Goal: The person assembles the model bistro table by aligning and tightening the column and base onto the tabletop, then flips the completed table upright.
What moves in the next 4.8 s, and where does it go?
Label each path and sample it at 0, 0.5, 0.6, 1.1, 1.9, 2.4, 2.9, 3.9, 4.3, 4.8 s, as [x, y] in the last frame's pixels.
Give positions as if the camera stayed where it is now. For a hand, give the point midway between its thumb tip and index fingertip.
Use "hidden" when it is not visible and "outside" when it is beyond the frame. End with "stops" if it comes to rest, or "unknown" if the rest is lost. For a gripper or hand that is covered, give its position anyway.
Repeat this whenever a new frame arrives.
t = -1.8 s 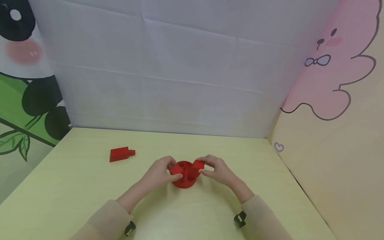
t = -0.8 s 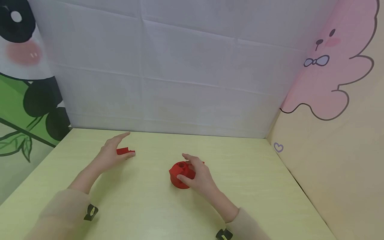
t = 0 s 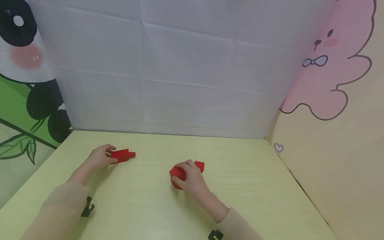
red table leg with threaded tip: [122, 156] [122, 156] [122, 156] [122, 153] [141, 148] [155, 151] [167, 159] [170, 165] stops
left hand: [112, 154] [112, 155] [112, 155] [115, 149] [135, 143] [150, 147] [163, 154] [170, 162] [172, 163] [173, 161]
right hand: [169, 172] [173, 172] [174, 172] [179, 173] [185, 174] [188, 173] [186, 173] [186, 170] stops

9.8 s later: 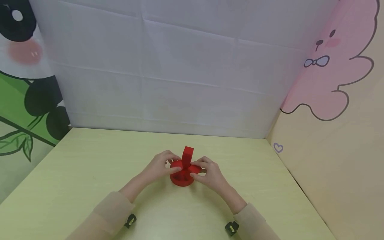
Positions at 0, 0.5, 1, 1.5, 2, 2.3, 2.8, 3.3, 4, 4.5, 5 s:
red round tabletop with attached legs: [182, 175] [182, 174] [182, 174] [182, 174] [183, 174] [183, 174] [183, 174] [184, 174] [190, 168] [190, 167] [189, 170]
red table leg with threaded tip: [176, 167] [175, 167] [174, 166] [174, 166] [172, 165] [172, 164] [172, 164] [175, 166] [183, 153] [182, 150] [180, 153]
left hand: [176, 163] [170, 163] [173, 162] [171, 164] [170, 162] [170, 162] [170, 163] [171, 161] [173, 172] [177, 169] [177, 171]
right hand: [186, 168] [186, 169] [186, 169] [186, 169] [186, 169] [186, 169] [186, 169] [189, 165] [198, 152] stops

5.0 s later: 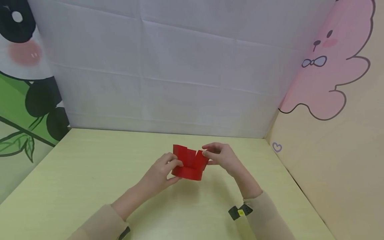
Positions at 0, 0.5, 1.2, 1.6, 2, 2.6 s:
red round tabletop with attached legs: [188, 170] [184, 162] [184, 165] [186, 161] [183, 158] [181, 158]
red table leg with threaded tip: [179, 153] [171, 145] [170, 152] [170, 158] [169, 164] [168, 164]
left hand: [176, 171] [171, 162] [169, 157] [172, 161] [172, 162] [171, 164]
right hand: [197, 150] [195, 155] [188, 165] [188, 162] [185, 158] [183, 157]

